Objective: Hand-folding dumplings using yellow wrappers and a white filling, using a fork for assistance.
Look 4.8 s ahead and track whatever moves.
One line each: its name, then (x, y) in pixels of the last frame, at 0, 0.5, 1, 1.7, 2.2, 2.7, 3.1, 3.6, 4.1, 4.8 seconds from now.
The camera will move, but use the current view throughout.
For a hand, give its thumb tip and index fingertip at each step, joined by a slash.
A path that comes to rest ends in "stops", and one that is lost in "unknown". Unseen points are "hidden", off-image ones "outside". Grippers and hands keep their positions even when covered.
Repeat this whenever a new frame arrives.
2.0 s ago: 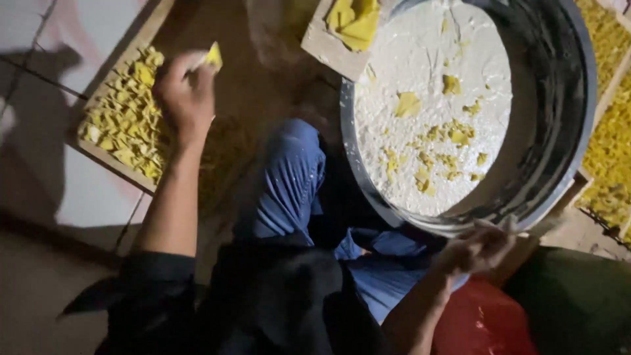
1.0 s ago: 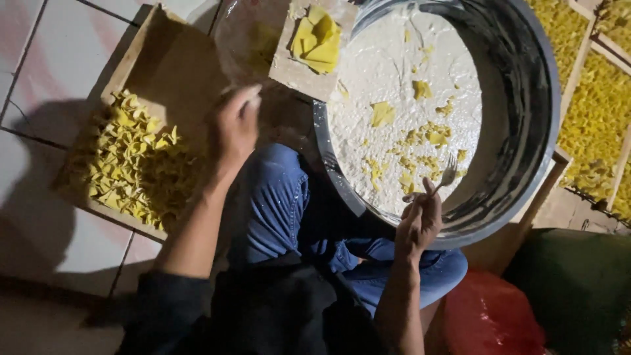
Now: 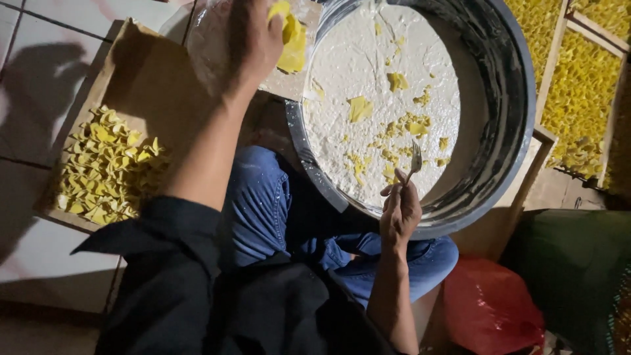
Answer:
metal fork: (412, 170) (410, 170) (408, 167) (402, 163) (401, 162) (400, 159) (320, 88) (330, 124) (359, 125) (400, 167)
pile of yellow wrappers: (288, 37) (283, 33) (282, 34) (286, 32) (281, 35) (272, 36) (275, 33) (282, 38) (275, 40) (275, 40)
left hand: (279, 18)/(272, 2) (293, 64)/(291, 26) (274, 40)/(272, 54) (269, 39)/(279, 27) (269, 48)/(279, 36) (275, 45)/(273, 44) (280, 45)/(282, 47) (273, 50)/(274, 47) (282, 89)/(275, 87) (295, 107)/(290, 109)
right hand: (398, 186)/(396, 171) (397, 185)/(396, 171) (395, 184)/(392, 170) (390, 182)/(387, 169) (390, 183)/(388, 171) (385, 177)/(380, 167) (290, 121)/(311, 104) (333, 145)/(330, 126) (366, 161)/(362, 133) (396, 198)/(395, 186)

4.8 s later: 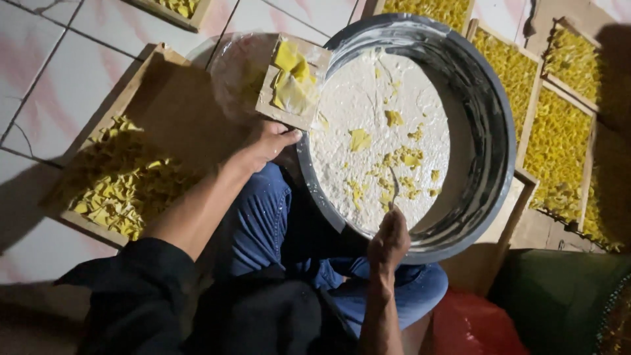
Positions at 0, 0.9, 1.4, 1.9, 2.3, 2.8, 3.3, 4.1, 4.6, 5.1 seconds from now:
metal fork: (395, 192) (404, 200) (396, 185) (313, 94) (324, 76) (330, 81) (369, 207) (366, 216) (362, 195) (370, 198)
yellow dumpling wrapper: hidden hidden hidden (295, 107) (248, 78) (295, 107) (310, 148) (312, 142) (357, 164) (345, 161)
pile of yellow wrappers: (291, 77) (286, 80) (289, 89) (289, 79) (289, 89) stops
left hand: (303, 132)/(297, 134) (292, 121)/(291, 117) (290, 108)/(284, 117) (290, 110)/(291, 111) (234, 68)/(235, 76) (302, 125)/(300, 119) (312, 131)/(311, 135) (308, 126)/(308, 133) (346, 143)/(353, 152) (334, 146)/(345, 153)
right hand: (391, 220)/(390, 209) (401, 220)/(398, 210) (390, 203)/(383, 194) (297, 114)/(302, 118) (306, 94)/(310, 99) (312, 109)/(315, 109) (383, 214)/(376, 218) (376, 223)/(367, 217) (362, 220)/(370, 203) (386, 220)/(381, 210)

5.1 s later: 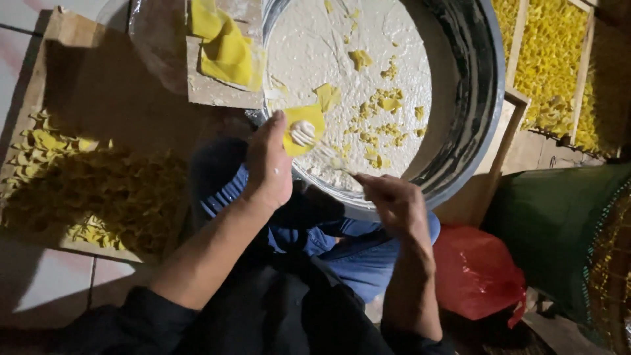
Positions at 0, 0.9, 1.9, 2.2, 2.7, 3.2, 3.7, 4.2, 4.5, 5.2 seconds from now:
metal fork: (340, 166) (335, 161) (365, 152) (392, 151) (356, 165) (349, 156) (336, 148) (363, 150) stops
yellow dumpling wrapper: (303, 129) (310, 139) (317, 160) (322, 158) (312, 170) (293, 179) (188, 152) (109, 147) (114, 150) hidden
left hand: (285, 115)/(303, 119) (291, 118)/(304, 124) (303, 144)/(309, 151) (305, 183)/(308, 154) (305, 172)/(303, 171) (280, 180)/(282, 180) (189, 155)/(188, 158) (93, 144)/(100, 143) (96, 148)/(105, 152) (219, 88)/(224, 79)
right hand: (361, 188)/(355, 177) (353, 176)/(346, 165) (335, 168)/(345, 168) (345, 169)/(363, 148) (318, 177)/(334, 166) (300, 179)/(322, 141) (319, 173)/(324, 157) (353, 175)/(365, 160) (352, 172)/(363, 157) (351, 177)/(365, 157)

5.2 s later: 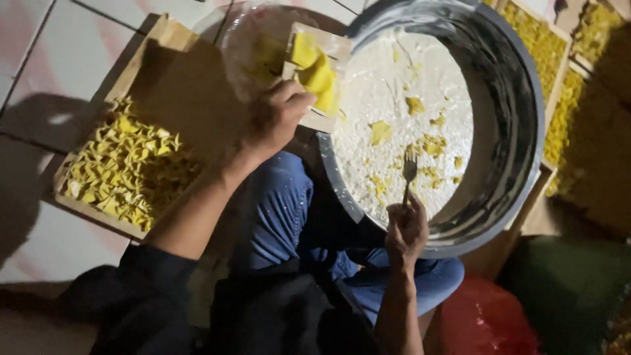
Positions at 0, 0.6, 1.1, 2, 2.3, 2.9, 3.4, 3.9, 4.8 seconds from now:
metal fork: (407, 183) (404, 183) (402, 184) (376, 178) (368, 176) (367, 177) (382, 172) (418, 181) (385, 172)
yellow dumpling wrapper: hidden (319, 67) (321, 75) (323, 100) (332, 119) (328, 123) (374, 135) (373, 141) (335, 150)
left hand: (301, 105)/(309, 99) (313, 60)/(309, 64) (315, 93)/(328, 74) (321, 87)/(323, 81) (329, 101)/(329, 97) (325, 103)/(330, 108) (355, 117)/(365, 124) (368, 115)/(373, 129) (326, 121)/(332, 132)
right hand: (394, 208)/(411, 192) (391, 209)/(407, 193) (391, 208)/(403, 192) (401, 203)/(395, 188) (383, 190)/(369, 177) (383, 195)/(374, 183) (384, 200)/(391, 183) (434, 202)/(428, 195) (409, 188)/(403, 182)

